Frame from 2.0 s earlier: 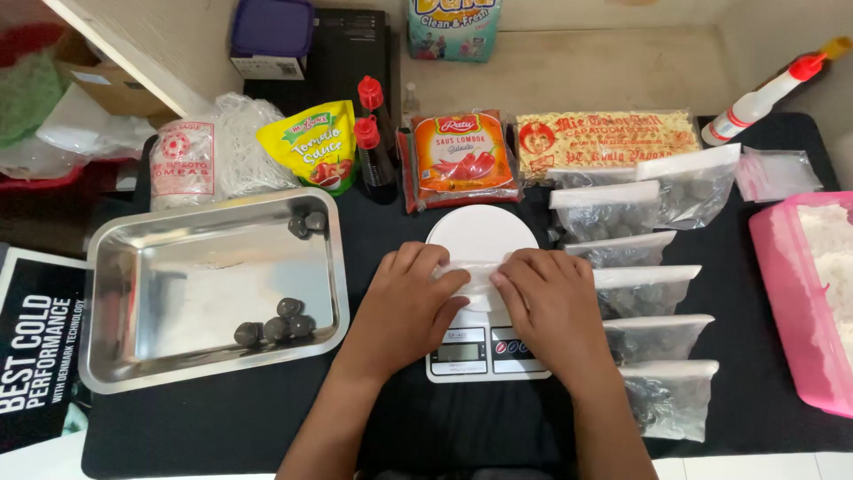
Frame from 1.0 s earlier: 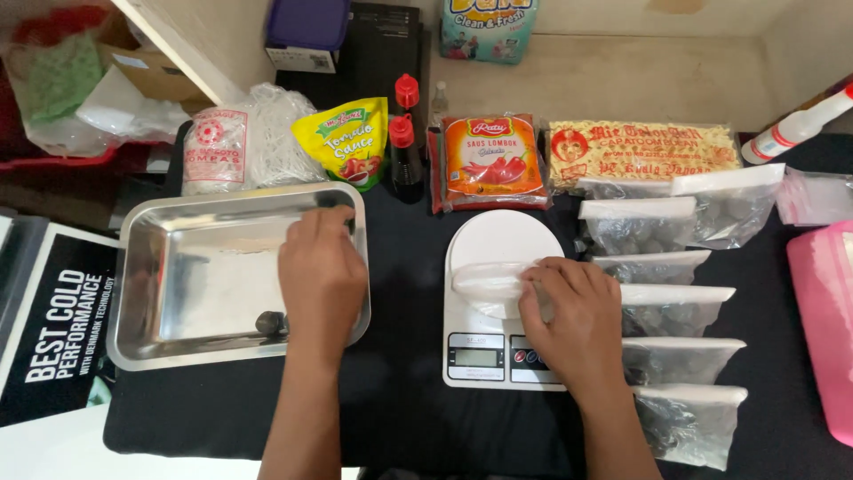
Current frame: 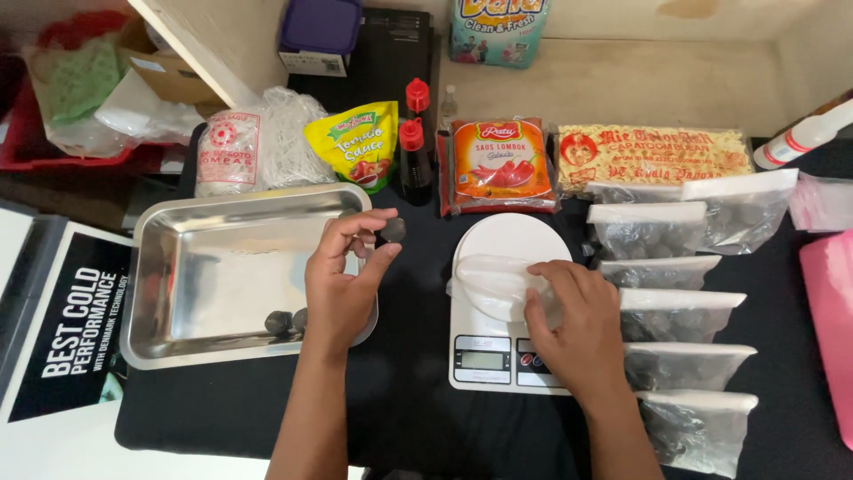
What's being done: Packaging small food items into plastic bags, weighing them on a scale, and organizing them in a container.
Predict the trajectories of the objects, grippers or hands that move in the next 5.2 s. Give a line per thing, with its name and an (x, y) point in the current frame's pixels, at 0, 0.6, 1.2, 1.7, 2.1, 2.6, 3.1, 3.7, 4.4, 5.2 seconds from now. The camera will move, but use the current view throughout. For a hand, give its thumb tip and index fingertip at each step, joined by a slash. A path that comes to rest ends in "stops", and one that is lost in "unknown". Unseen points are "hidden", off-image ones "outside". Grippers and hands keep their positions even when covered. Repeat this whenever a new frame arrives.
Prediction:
clear plastic zip bag: (497, 284) (508, 282) (501, 285) (503, 287) (490, 289) (496, 290) (515, 287) stops
small dark food ball: (393, 231) (521, 281) (526, 285) hidden hidden hidden hidden hidden hidden hidden
small dark food ball: (350, 218) (350, 218) (350, 218) (350, 218) (350, 218) (349, 228) (501, 282) hidden hidden hidden
left hand: (397, 246)/(388, 230) (507, 289)/(509, 254) (482, 285)/(481, 283) (484, 287)/(482, 282) (339, 232)/(336, 208) (351, 240)/(346, 224) (507, 288)/(504, 270) (482, 284)/(493, 272) (488, 290)/(497, 268) (480, 291)/(495, 271)
right hand: (533, 297)/(529, 273) (536, 292)/(529, 271) (526, 303)/(519, 276) (531, 293)/(523, 279) (515, 313)/(516, 282) (530, 298)/(524, 279) (530, 297)/(526, 281) (531, 292)/(526, 277) (535, 288)/(531, 275) (541, 290)/(529, 275)

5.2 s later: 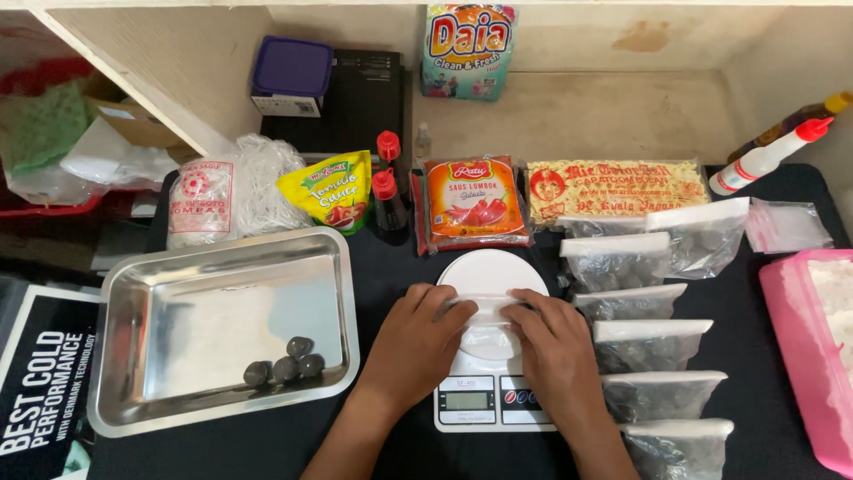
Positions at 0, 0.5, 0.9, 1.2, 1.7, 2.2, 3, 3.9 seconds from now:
small dark food ball: (299, 347) (299, 347) (302, 325) (305, 304) (433, 301) (452, 305) (479, 312) (480, 310)
left hand: (459, 328)/(473, 307) (434, 331)/(449, 301) (302, 347)/(290, 323) (311, 312)/(309, 290) (431, 311)/(435, 291) (476, 321)/(489, 312) (472, 326)/(489, 301) (308, 375)/(322, 347)

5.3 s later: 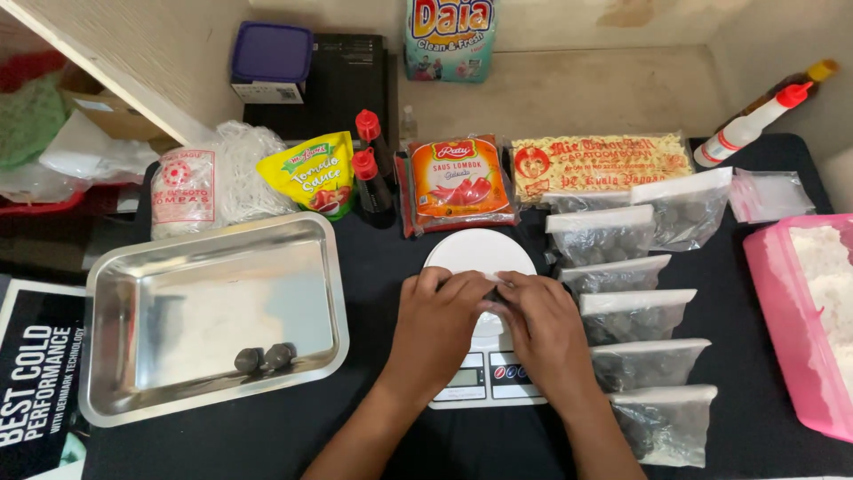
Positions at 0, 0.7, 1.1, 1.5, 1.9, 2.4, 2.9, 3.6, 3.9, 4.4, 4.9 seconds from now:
clear plastic zip bag: (490, 301) (473, 302) (472, 302) (468, 303) (464, 303) (474, 304) (469, 293) (466, 303) (463, 302) (487, 303) (491, 297)
small dark food ball: (279, 356) (279, 356) (279, 356) (279, 356) (279, 356) (279, 356) (279, 356) (313, 335) (330, 324) (474, 308) (503, 297)
left hand: (485, 303)/(493, 283) (440, 307)/(457, 288) (431, 303)/(453, 296) (443, 314)/(457, 308) (440, 318)/(466, 295) (446, 309)/(453, 303) (439, 314)/(443, 271) (284, 332)/(305, 343) (318, 318)/(340, 307) (471, 315)/(478, 293) (491, 304)/(501, 289)
right hand: (494, 307)/(501, 289) (494, 313)/(491, 296) (501, 306)/(496, 301) (501, 309)/(489, 292) (483, 326)/(472, 297) (506, 310)/(502, 304) (512, 299)/(503, 292) (506, 305)/(497, 296) (500, 311)/(493, 303) (507, 315)/(493, 313) (510, 310)/(506, 283)

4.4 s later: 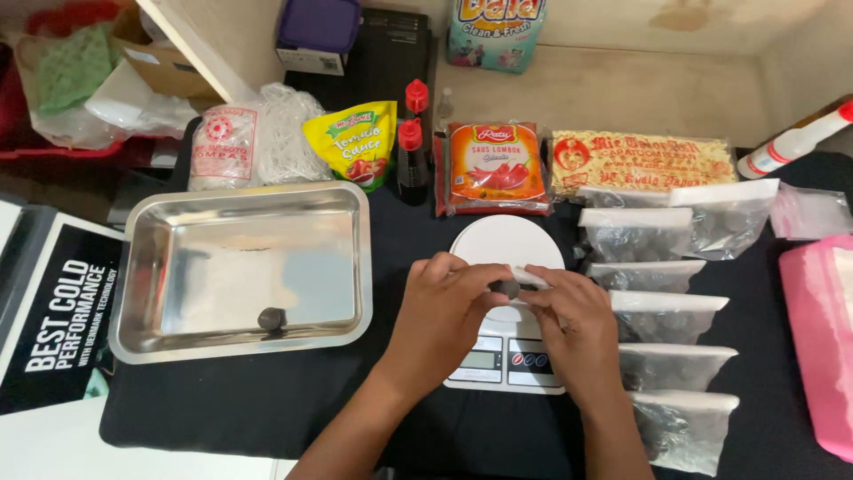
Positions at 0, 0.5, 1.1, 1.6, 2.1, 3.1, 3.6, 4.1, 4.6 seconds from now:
clear plastic zip bag: (514, 288) (520, 281) (504, 277) (496, 277) (496, 279) (502, 277) (518, 275) (511, 271) (510, 269)
small dark food ball: (508, 287) (536, 280) hidden hidden hidden hidden hidden hidden hidden
small dark food ball: (272, 320) (272, 320) (272, 320) (272, 320) (274, 309) (507, 276) hidden hidden hidden
left hand: (500, 296)/(511, 275) (521, 287)/(532, 274) (475, 293)/(491, 248) (465, 293)/(475, 241) (290, 314)/(270, 298) (507, 299)/(509, 263) (482, 285)/(510, 274) (491, 281)/(502, 274) (503, 289)/(491, 258)
right hand: (533, 302)/(520, 299) (538, 297)/(536, 270) (545, 305)/(530, 276) (542, 300)/(521, 275) (535, 308)/(525, 281) (530, 298)/(526, 282) (547, 290)/(539, 280) (539, 297)/(535, 295) (550, 296)/(541, 282)

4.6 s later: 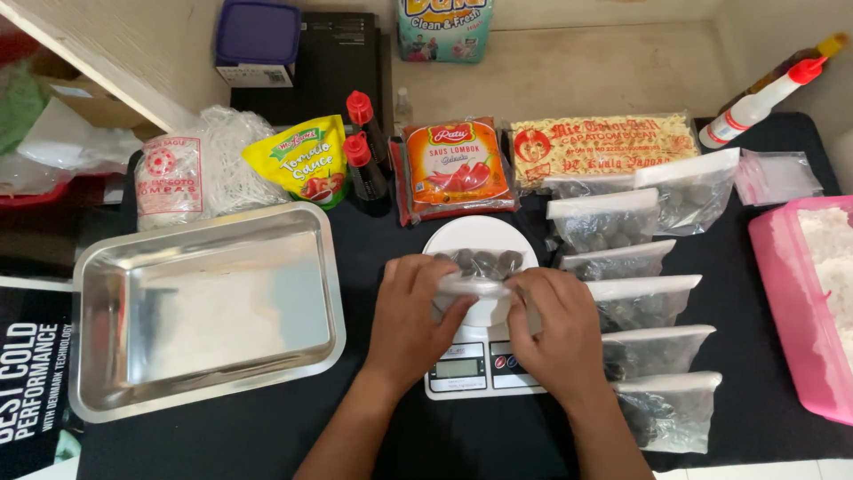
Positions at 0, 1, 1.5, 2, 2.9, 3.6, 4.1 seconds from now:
clear plastic zip bag: (477, 276) (480, 279) (479, 283) (476, 288) (481, 308) (479, 288) (479, 318)
left hand: (473, 297)/(457, 267) (457, 293)/(457, 278) (441, 301)/(458, 279) (435, 303)/(440, 292) (459, 314)/(452, 295) (419, 287)/(425, 280) (437, 328)/(426, 314)
right hand: (521, 299)/(511, 286) (500, 303)/(505, 290) (532, 292)/(528, 281) (522, 308)/(522, 299) (515, 303)/(514, 301) (549, 293)/(524, 277) (533, 316)/(527, 311)

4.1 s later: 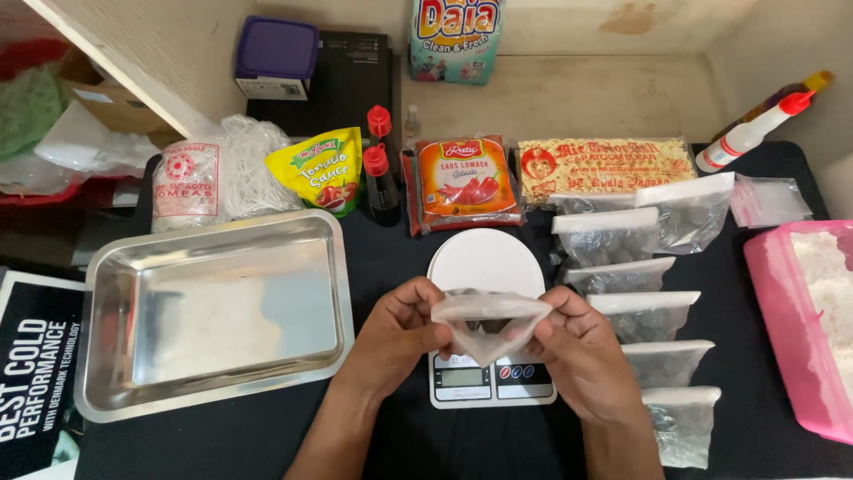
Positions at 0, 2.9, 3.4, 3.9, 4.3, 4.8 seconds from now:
clear plastic zip bag: (489, 323) (487, 311) (486, 310) (466, 320) (479, 343) (485, 320)
left hand: (449, 331)/(437, 318) (469, 313)/(480, 300) (470, 312)/(478, 299) (451, 300)/(455, 319) (479, 355)/(478, 284) (465, 327)/(481, 308)

